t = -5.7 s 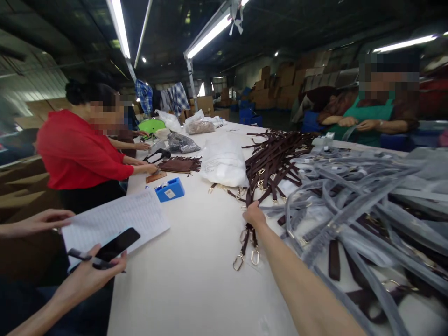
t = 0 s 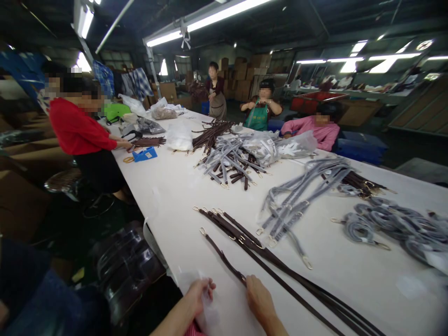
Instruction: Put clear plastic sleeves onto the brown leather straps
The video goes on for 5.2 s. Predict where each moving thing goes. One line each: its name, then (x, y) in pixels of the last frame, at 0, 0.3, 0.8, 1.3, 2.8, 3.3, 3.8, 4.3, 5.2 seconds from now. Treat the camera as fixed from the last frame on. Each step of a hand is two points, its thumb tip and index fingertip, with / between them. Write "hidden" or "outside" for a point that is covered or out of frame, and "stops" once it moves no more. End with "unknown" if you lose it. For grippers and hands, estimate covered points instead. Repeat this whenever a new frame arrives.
brown leather strap with gold buckle: (245, 281) (243, 281) (258, 296) (269, 286) hidden hidden (266, 298) (273, 312) (265, 297)
clear plastic sleeve: (199, 297) (200, 291) (208, 270) (225, 270) hidden hidden (217, 275) (217, 276) (222, 289)
left hand: (209, 275)/(210, 279) (214, 265)/(216, 271) (234, 250)/(238, 259) (262, 256)/(268, 264) unknown
right hand: (253, 287)/(246, 288) (255, 295)/(242, 276) (266, 311)/(257, 288) (271, 285)/(269, 294) unknown

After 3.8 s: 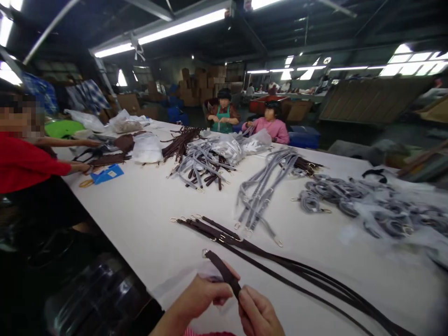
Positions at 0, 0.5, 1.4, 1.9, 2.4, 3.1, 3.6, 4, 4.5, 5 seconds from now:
brown leather strap with gold buckle: (234, 285) (239, 294) (233, 284) (233, 295) (238, 311) (241, 314) stops
clear plastic sleeve: (189, 280) (188, 280) (195, 292) (186, 279) (191, 288) (210, 284) (208, 279) (209, 277) stops
left hand: (229, 294)/(235, 278) (229, 301)/(237, 286) (232, 300)/(240, 285) (202, 252)/(205, 256) (221, 268)/(224, 266) (197, 242)/(209, 246) (231, 299)/(237, 307) (234, 300)/(234, 303) (231, 289)/(238, 299) (232, 275)/(230, 293)

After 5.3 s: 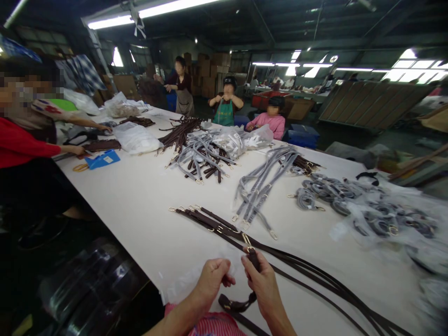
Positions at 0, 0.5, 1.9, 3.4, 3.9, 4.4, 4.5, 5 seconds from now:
brown leather strap with gold buckle: (245, 303) (246, 306) (258, 306) (270, 280) (336, 250) (361, 202) (351, 201) (280, 193)
clear plastic sleeve: (203, 269) (198, 273) (213, 269) (196, 282) (259, 286) (274, 237) (268, 228) (247, 223)
left hand: (231, 258)/(232, 277) (229, 249)/(230, 269) (255, 274)/(255, 292) (215, 266)/(210, 276) (252, 316)/(260, 294) (274, 267)/(298, 251) (267, 263)/(292, 237) (263, 252)/(265, 238)
right hand: (241, 255)/(243, 251) (245, 286)/(237, 290) (258, 275)/(251, 276) (278, 285)/(275, 299) (364, 256)/(341, 267) (396, 197)/(402, 219) (385, 196)/(389, 215) (288, 191)/(290, 195)

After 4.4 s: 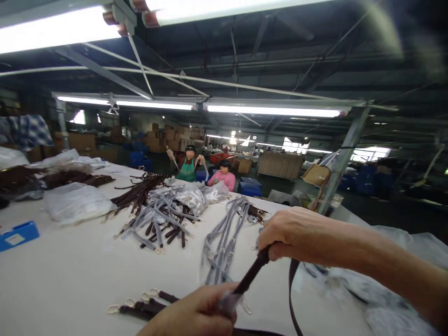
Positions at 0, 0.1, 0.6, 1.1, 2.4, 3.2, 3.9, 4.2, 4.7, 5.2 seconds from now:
brown leather strap with gold buckle: (265, 256) (262, 255) (227, 257) (244, 271) (224, 291) (235, 288) (224, 309) (227, 295) (228, 269) (226, 288)
clear plastic sleeve: (227, 304) (223, 296) (206, 296) (194, 306) (211, 318) outside (210, 329) (205, 334) (215, 289) (215, 304)
left hand: outside/(246, 313) outside/(242, 300) (220, 326)/(222, 308) (209, 330)/(208, 312) outside outside outside outside/(228, 306) (221, 296)/(226, 283) (227, 319)/(226, 313)
right hand: (272, 250)/(277, 264) (269, 251)/(273, 263) (230, 254)/(233, 257) (245, 295)/(240, 284) (226, 302)/(231, 290) (240, 274)/(252, 282) (232, 297)/(243, 304) (234, 286)/(245, 290) (236, 262)/(243, 267) (235, 281)/(241, 284)

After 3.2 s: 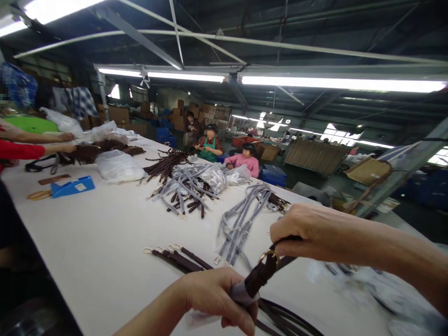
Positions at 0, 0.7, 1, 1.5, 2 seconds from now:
brown leather strap with gold buckle: (270, 260) (254, 275) (258, 265) (258, 243) (255, 258)
clear plastic sleeve: (237, 296) (239, 287) (235, 289) (241, 256) (241, 269)
left hand: outside/(248, 329) outside/(251, 311) (257, 322)/(257, 274) (247, 263)/(252, 254) (254, 284)/(252, 278)
right hand: (277, 250)/(291, 260) (263, 268)/(274, 276) (267, 259)/(280, 266) (271, 238)/(277, 245) (266, 255)/(272, 259)

